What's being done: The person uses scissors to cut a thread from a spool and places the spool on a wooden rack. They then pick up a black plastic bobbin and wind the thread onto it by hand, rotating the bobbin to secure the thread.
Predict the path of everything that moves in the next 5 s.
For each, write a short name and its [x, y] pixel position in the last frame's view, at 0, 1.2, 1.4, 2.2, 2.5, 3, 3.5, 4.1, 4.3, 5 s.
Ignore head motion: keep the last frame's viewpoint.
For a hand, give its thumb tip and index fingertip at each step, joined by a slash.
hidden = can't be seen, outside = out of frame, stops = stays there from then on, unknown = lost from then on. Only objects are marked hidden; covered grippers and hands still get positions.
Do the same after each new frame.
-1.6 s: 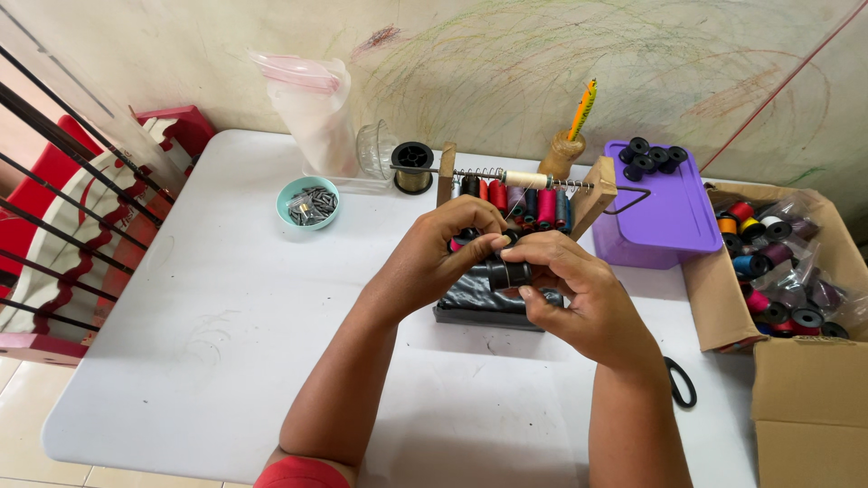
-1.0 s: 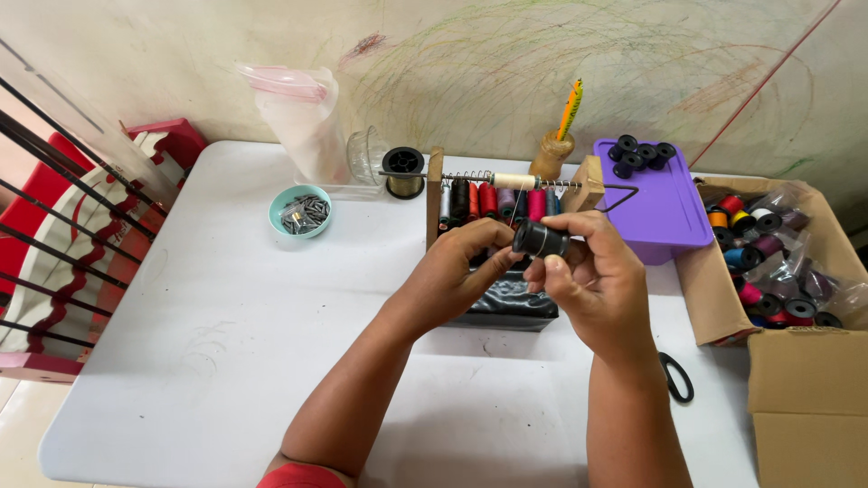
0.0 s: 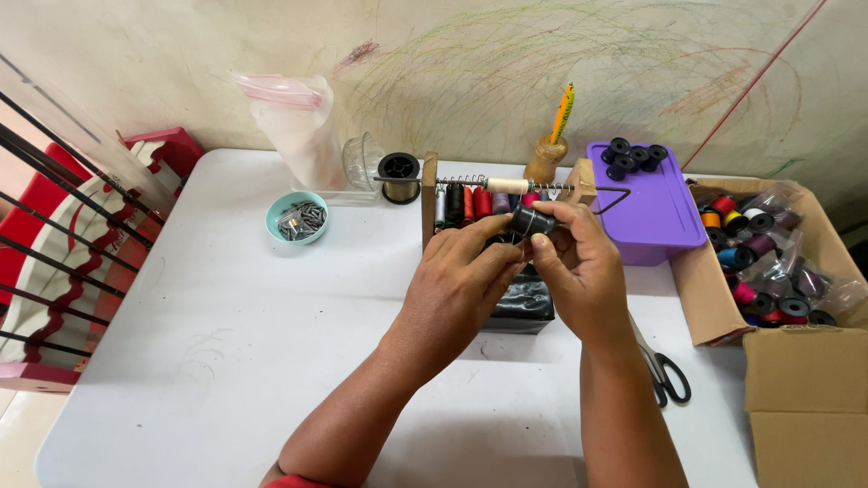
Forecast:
black plastic bobbin: [532, 224] [533, 239] [539, 238] [522, 260] [524, 257] [514, 262] [509, 242] [501, 236] [506, 242] [506, 247]
left hand: [520, 262]/[520, 257] [510, 268]/[500, 272] [514, 265]/[507, 272] [511, 253]/[510, 251] [514, 259]/[513, 255] [507, 245]/[505, 246] [488, 223]/[489, 226] [487, 217]/[486, 218] [495, 222]/[494, 223] [493, 221]/[494, 221]
right hand: [542, 235]/[537, 206] [537, 252]/[536, 225] [544, 251]/[544, 223] [517, 272]/[511, 248] [514, 270]/[504, 248] [521, 271]/[507, 243] [501, 266]/[511, 211] [486, 248]/[507, 201] [486, 242]/[508, 204] [485, 236]/[500, 212]

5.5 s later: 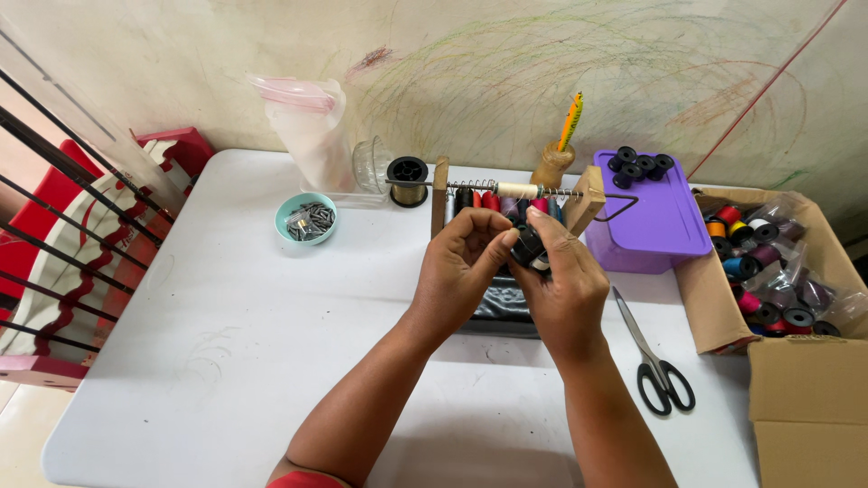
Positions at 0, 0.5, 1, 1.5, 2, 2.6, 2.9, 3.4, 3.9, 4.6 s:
black plastic bobbin: [526, 244] [527, 249] [543, 291] [549, 331] [551, 330] [573, 325] [578, 335] [546, 296] [552, 273] [543, 263]
left hand: [511, 232]/[511, 226] [512, 236]/[508, 228] [527, 267]/[529, 253] [530, 282]/[540, 258] [508, 266]/[511, 241] [534, 251]/[542, 238] [585, 269]/[591, 267] [548, 255]/[544, 273] [537, 238]/[562, 246] [516, 270]/[527, 218]
right hand: [508, 235]/[527, 213] [522, 268]/[528, 205] [555, 294]/[539, 265] [556, 343]/[549, 309] [558, 346]/[557, 311] [584, 337]/[576, 307] [587, 358]/[579, 318] [558, 318]/[552, 285] [561, 291]/[558, 250] [554, 286]/[558, 248]

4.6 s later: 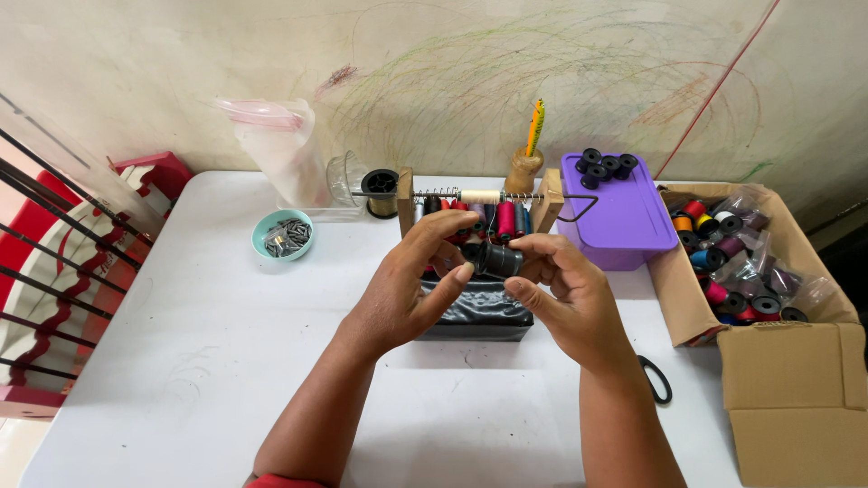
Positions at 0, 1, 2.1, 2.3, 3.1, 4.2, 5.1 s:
black plastic bobbin: [500, 260] [490, 269] [537, 252] [536, 259] [531, 254] [533, 254] [513, 273]
left hand: [468, 267]/[476, 217] [486, 286]/[492, 247] [502, 286]/[512, 277] [496, 280]/[505, 272] [494, 280]/[502, 273] [489, 277]/[498, 272] [469, 248]/[472, 242]
right hand: [512, 282]/[515, 246] [500, 279]/[500, 246] [561, 239]/[542, 249] [561, 246]/[543, 253] [555, 240]/[535, 253] [559, 243]/[541, 249] [531, 276]/[520, 258]

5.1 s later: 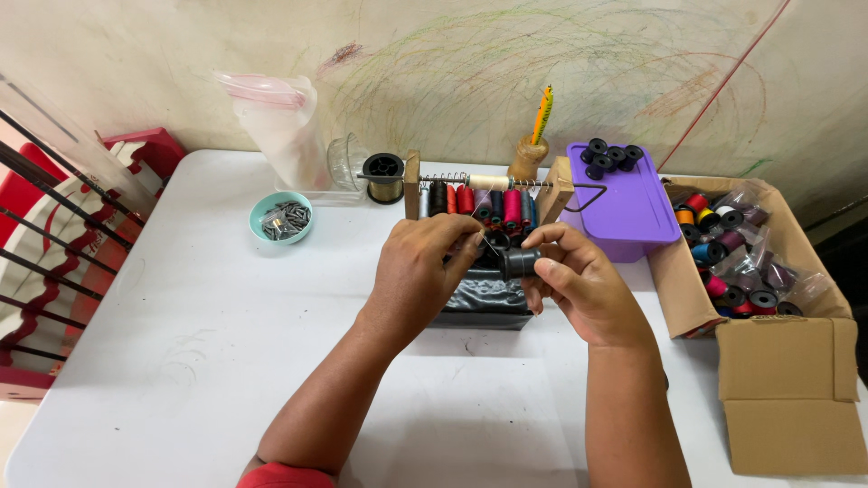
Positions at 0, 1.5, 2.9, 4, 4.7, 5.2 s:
black plastic bobbin: [522, 262] [514, 261] [553, 230] [544, 236] [530, 251] [520, 291]
left hand: [479, 235]/[483, 229] [462, 223]/[469, 224] [492, 267]/[494, 264] [500, 274]/[505, 257] [496, 261]/[501, 253] [488, 249]/[495, 235]
right hand: [541, 264]/[529, 246] [525, 282]/[521, 261] [562, 249]/[568, 227] [555, 257]/[562, 228] [552, 261]/[543, 239] [541, 299]/[529, 272]

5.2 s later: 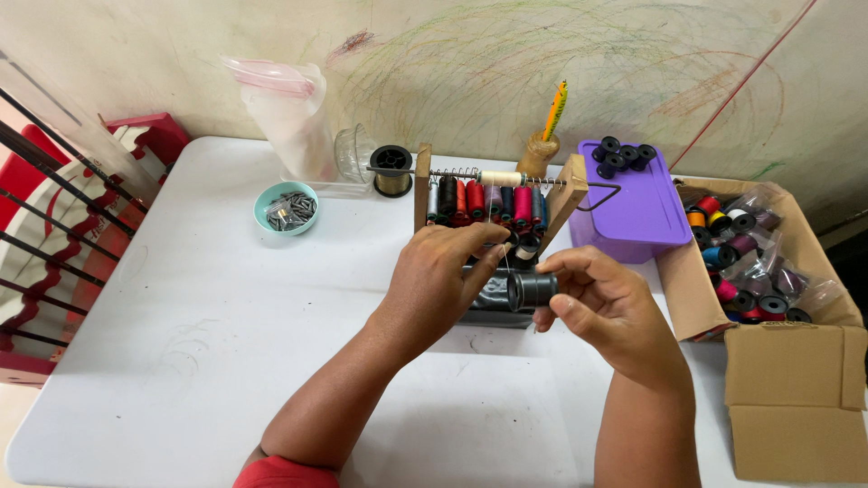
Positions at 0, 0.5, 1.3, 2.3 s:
black plastic bobbin: [533, 290] [522, 291] [537, 255] [569, 235]
left hand: [502, 246]/[509, 232] [477, 232]/[486, 218] [496, 270]/[501, 264] [502, 281]/[505, 278]
right hand: [555, 299]/[542, 271] [540, 314]/[530, 281] [550, 278]/[549, 248] [574, 260]/[588, 232]

